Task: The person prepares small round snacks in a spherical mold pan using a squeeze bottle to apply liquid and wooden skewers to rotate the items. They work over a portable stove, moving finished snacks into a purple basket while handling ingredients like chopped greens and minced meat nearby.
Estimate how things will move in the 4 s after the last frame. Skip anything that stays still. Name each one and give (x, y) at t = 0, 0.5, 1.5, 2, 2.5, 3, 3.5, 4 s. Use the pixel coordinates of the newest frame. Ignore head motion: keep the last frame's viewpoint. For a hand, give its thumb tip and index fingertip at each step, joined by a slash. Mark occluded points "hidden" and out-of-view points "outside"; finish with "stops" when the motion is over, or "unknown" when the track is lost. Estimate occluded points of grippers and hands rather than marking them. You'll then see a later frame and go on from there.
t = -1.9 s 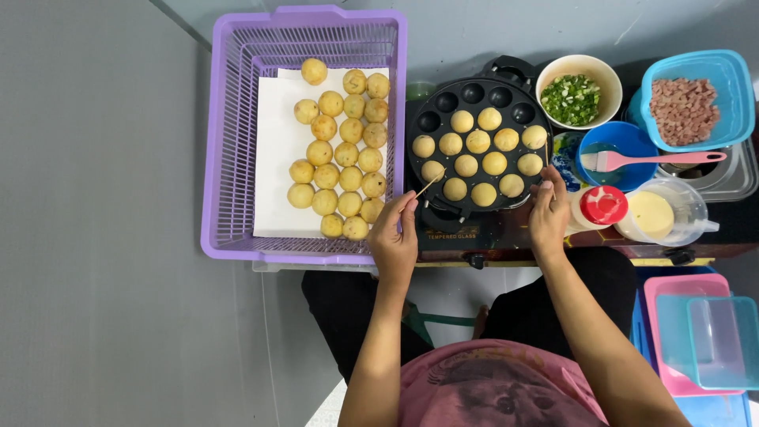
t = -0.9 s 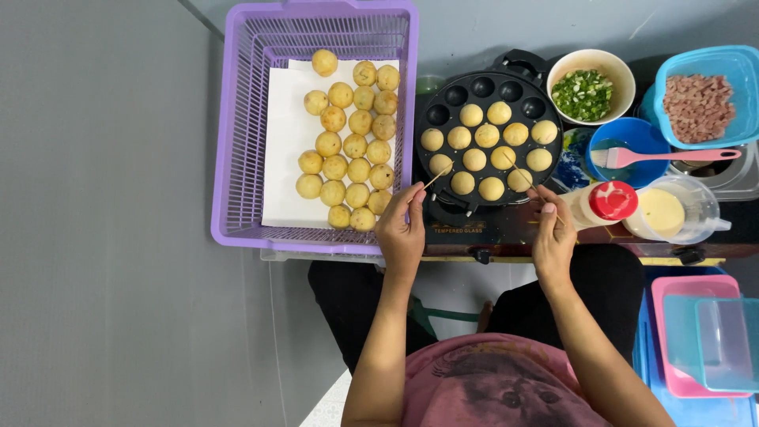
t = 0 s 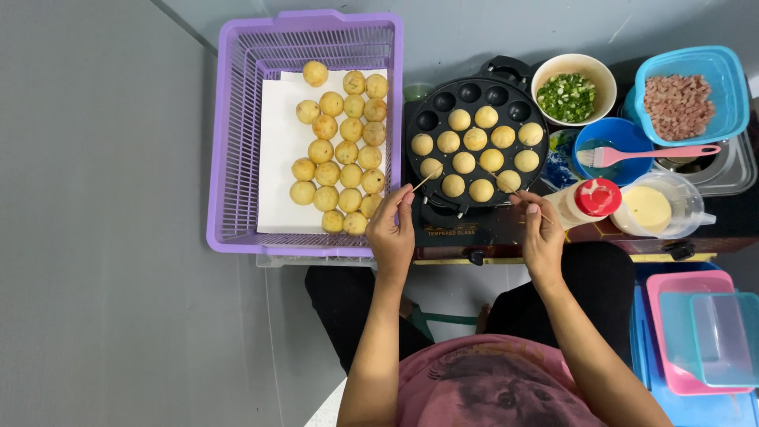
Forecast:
wooden skewer: (503, 204) (460, 163) (468, 161) (440, 164) (442, 163) (455, 153) (440, 163) (455, 161)
right hand: (536, 204)/(520, 193) (488, 177)/(476, 172) (491, 174)/(481, 168) (459, 173)/(448, 171) (464, 172)/(453, 169) (480, 168)/(467, 164) (460, 169)/(448, 169) (486, 170)/(468, 167)

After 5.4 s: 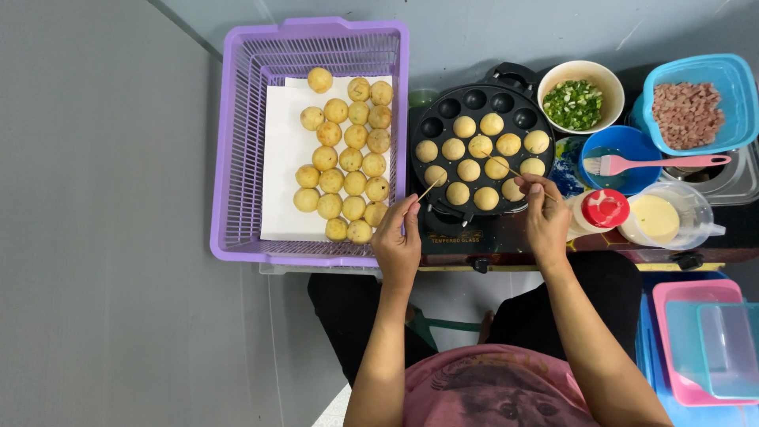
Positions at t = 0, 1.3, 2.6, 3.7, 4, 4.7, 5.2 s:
wooden skewer: (503, 165) (496, 167) (492, 185) (513, 187) (529, 178) (527, 174) (507, 141)
right hand: (539, 184)/(522, 176) (520, 182)/(505, 176) (524, 202)/(507, 194) (545, 201)/(529, 196) (566, 199)/(549, 192) (564, 195)/(547, 187) (536, 158)/(523, 150)

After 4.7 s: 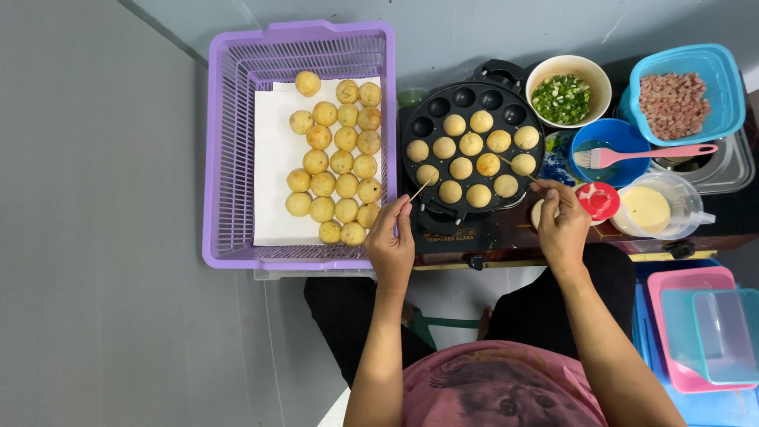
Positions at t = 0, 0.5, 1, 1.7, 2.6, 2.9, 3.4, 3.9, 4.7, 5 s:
wooden skewer: (517, 170) (496, 137) (504, 122) (503, 124) (476, 142) (473, 140) (474, 164) (469, 162) (471, 162) (464, 165)
right hand: (554, 189)/(537, 182) (525, 153)/(512, 146) (533, 145)/(520, 138) (534, 144)/(519, 139) (496, 148)/(485, 146) (495, 150)/(482, 146) (500, 172)/(485, 170) (490, 173)/(479, 168) (495, 171)/(481, 170) (485, 177)/(475, 173)

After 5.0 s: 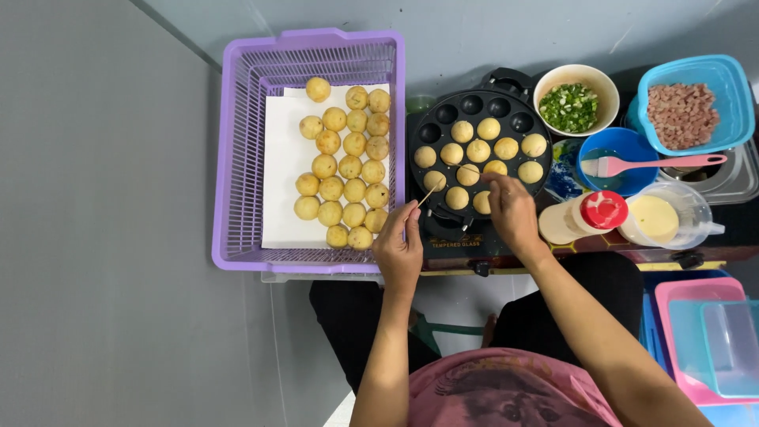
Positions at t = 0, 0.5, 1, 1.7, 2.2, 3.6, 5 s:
wooden skewer: (472, 171) (500, 171) (520, 184) (501, 182) (492, 187) (509, 259) (556, 183)
right hand: (492, 183)/(483, 179) (524, 184)/(511, 181) (555, 197)/(535, 194) (534, 201)/(517, 203) (529, 199)/(512, 195) (517, 247)/(517, 256) (568, 210)/(560, 199)

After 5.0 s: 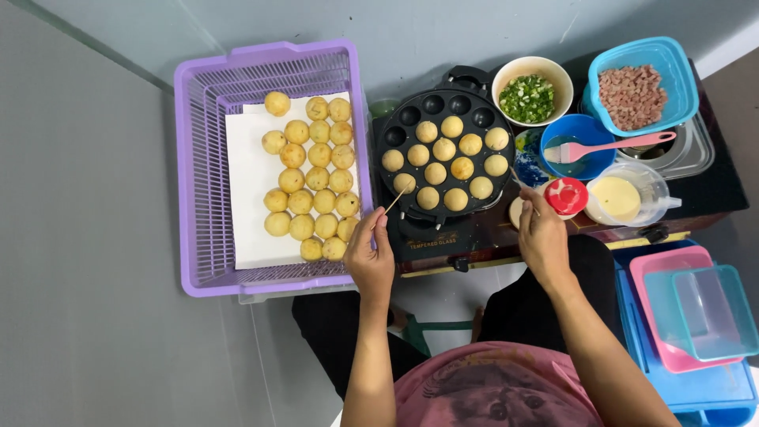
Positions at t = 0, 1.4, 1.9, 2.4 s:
wooden skewer: (515, 176) (466, 209) (498, 182) (454, 221)
right hand: (528, 201)/(520, 190) (484, 238)/(473, 221) (511, 206)/(503, 191) (483, 222)/(469, 222)

